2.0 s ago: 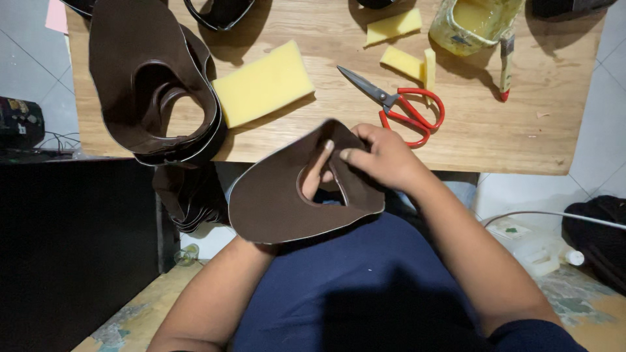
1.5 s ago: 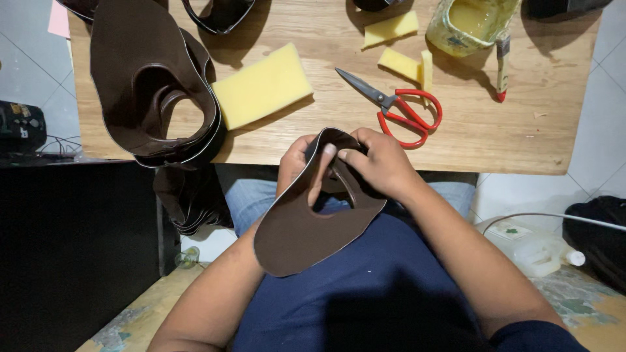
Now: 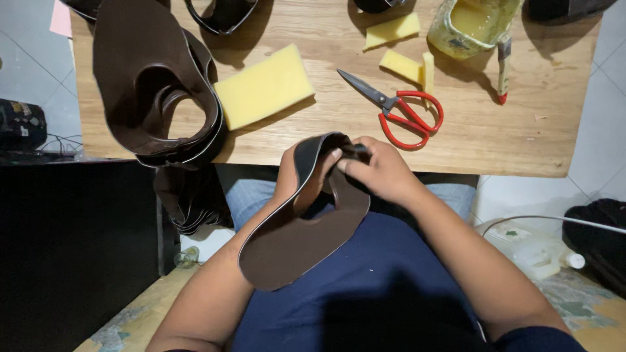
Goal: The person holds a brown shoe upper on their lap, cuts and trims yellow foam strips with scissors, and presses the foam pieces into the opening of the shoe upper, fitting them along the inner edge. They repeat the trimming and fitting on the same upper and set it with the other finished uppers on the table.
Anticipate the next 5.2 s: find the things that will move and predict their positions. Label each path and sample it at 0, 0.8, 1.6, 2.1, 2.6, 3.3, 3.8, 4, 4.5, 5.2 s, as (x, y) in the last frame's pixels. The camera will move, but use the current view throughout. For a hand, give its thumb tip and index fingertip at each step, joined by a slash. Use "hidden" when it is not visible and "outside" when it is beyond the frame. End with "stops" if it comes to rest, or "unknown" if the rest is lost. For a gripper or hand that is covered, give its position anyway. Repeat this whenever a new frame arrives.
brown shoe upper: (305, 220) (300, 196) (284, 191) (284, 172) (285, 182) (349, 161) (405, 77) (433, 80) (419, 76) (401, 84)
left hand: (337, 155)/(341, 145) (349, 167)/(335, 138) (334, 143)/(331, 135) (347, 160)/(354, 143) (334, 157)/(352, 152) (341, 150)/(354, 131) (346, 124)/(343, 109) (341, 124)/(335, 101) (332, 122)/(318, 105) (343, 145)/(325, 116)
right hand: (342, 166)/(344, 159) (343, 161)/(354, 143) (345, 158)/(349, 153) (353, 153)/(355, 152) (353, 168)/(350, 148) (362, 153)/(356, 132) (362, 119)/(362, 113) (368, 111)/(371, 100) (390, 105)/(385, 92) (363, 123)/(373, 118)

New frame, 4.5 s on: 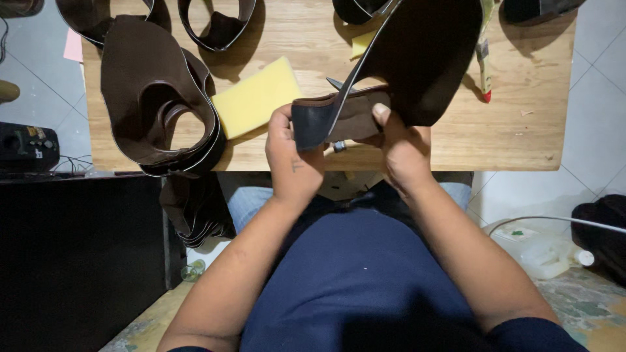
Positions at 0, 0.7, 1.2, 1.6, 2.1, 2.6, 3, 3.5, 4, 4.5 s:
brown shoe upper: (401, 78) (388, 88) (312, 217) (317, 220) (299, 194) (295, 217) (296, 203) (307, 165) (321, 169) (290, 201)
left hand: (322, 126)/(308, 110) (336, 148)/(316, 121) (340, 168)/(342, 132) (319, 142)/(323, 150) (307, 147)/(327, 153) (325, 151)/(325, 158) (324, 148)/(326, 147) (334, 160)/(331, 155) (345, 172)/(342, 168) (335, 167)/(333, 151)
right hand: (377, 107)/(372, 95) (355, 126)/(365, 122) (361, 165)/(351, 148) (343, 157)/(349, 153) (342, 155)/(345, 154) (336, 164)/(337, 156) (331, 167)/(335, 158) (339, 147)/(334, 144) (349, 138)/(345, 134) (344, 157)/(341, 148)

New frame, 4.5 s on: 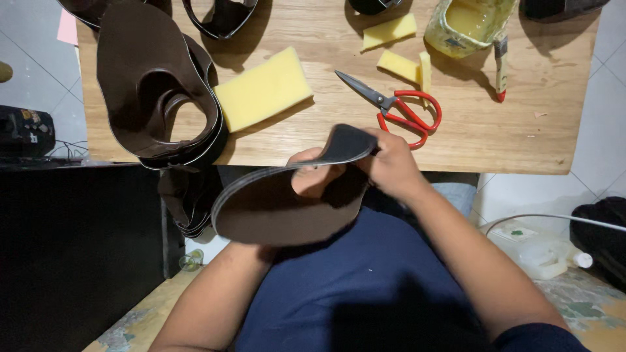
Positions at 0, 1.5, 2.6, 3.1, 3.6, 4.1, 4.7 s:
brown shoe upper: (293, 198) (429, 73) (321, 102) (385, 66) (271, 157) (245, 138) (280, 157)
left hand: (340, 165)/(338, 148) (343, 139)/(350, 98) (346, 135)/(345, 115) (329, 135)/(322, 110) (332, 149)/(338, 134) (318, 141)/(328, 138) (339, 130)/(336, 129)
right hand: (350, 155)/(347, 144) (390, 91)/(389, 94) (362, 110)/(365, 96) (365, 119)/(363, 111) (343, 151)/(342, 134) (349, 143)/(345, 137) (347, 145)/(347, 133)

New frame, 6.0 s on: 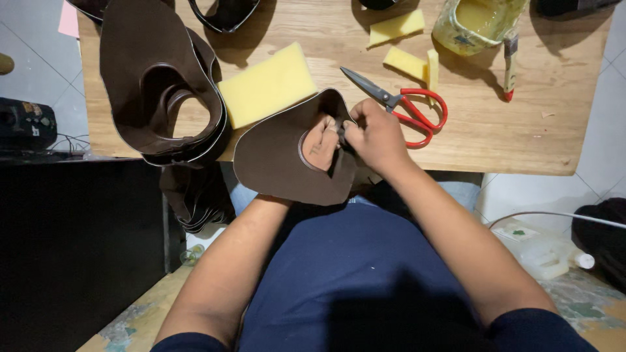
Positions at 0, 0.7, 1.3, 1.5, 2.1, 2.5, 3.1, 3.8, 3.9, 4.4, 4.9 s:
brown shoe upper: (290, 154) (274, 160) (263, 144) (266, 142) (265, 138) (266, 137) (267, 137) (276, 140) (274, 139) (273, 134) (272, 131)
red-handled scissors: (396, 102) (394, 102) (381, 145) (371, 137) (372, 138) (375, 142) (371, 142) (360, 149) (366, 139) (368, 145) (371, 141)
left hand: (331, 128)/(335, 128) (319, 130)/(323, 135) (300, 125)/(307, 122) (304, 123)/(308, 119) (301, 122)/(306, 123) (302, 123)/(307, 122) (304, 121)/(307, 123) (308, 130)/(309, 124) (307, 124)/(305, 110) stops
right hand: (349, 126)/(358, 117) (402, 125)/(411, 107) (393, 167)/(399, 144) (378, 159)/(387, 136) (379, 161)/(395, 145) (381, 163)/(398, 152) (376, 163)/(389, 147) (368, 169)/(380, 156) (371, 159)/(379, 141) (377, 164)/(385, 146) (379, 160)/(389, 143)

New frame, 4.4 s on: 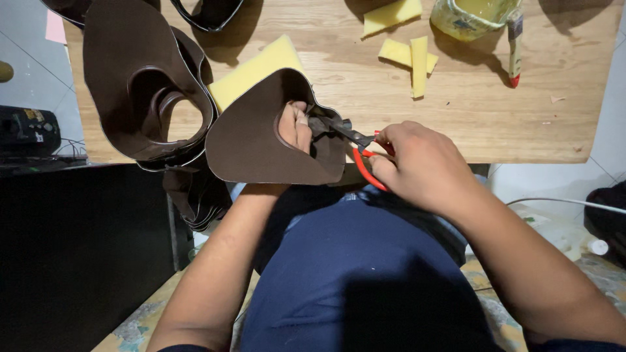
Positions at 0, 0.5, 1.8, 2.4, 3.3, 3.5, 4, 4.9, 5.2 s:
brown shoe upper: (268, 133) (267, 130) (264, 144) (315, 164) (297, 145) (348, 146) (366, 132) (350, 154) (322, 175)
red-handled scissors: (365, 142) (369, 137) (377, 155) (379, 159) (381, 81) stops
left hand: (302, 114)/(304, 108) (303, 118)/(303, 107) (299, 117)/(299, 111) (313, 125)/(321, 116) (323, 130)/(328, 109) (328, 121)/(328, 99) (331, 125)/(328, 103) (336, 132)/(340, 128) (334, 142)/(339, 130)
right hand: (376, 160)/(383, 141) (378, 156)/(388, 138) (394, 152)/(381, 157) (400, 160)/(383, 164) (365, 119)/(367, 116) (354, 118)/(352, 115) (368, 116)/(361, 109) (347, 135)/(349, 132) (344, 143)/(356, 138)

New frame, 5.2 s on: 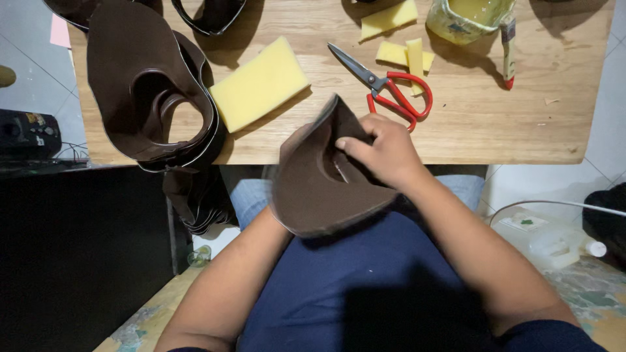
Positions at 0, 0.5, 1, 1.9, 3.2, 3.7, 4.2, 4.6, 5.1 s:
brown shoe upper: (321, 176) (303, 191) (289, 186) (268, 158) (266, 165) (281, 186) (293, 182) (287, 180) (280, 167)
left hand: (333, 143)/(337, 131) (331, 144)/(336, 143) (320, 134)/(327, 150) (320, 138)/(322, 135) (317, 144)/(323, 137) (332, 164)/(339, 150) (339, 156)/(337, 150) (349, 154)/(334, 152) (341, 140)/(323, 145)
right hand: (342, 144)/(355, 139) (344, 144)/(367, 140) (343, 143)/(363, 137) (337, 156)/(343, 138) (346, 153)/(349, 144) (342, 158)/(340, 148) (350, 148)/(357, 136) (350, 144)/(354, 135) (341, 148)/(334, 136)

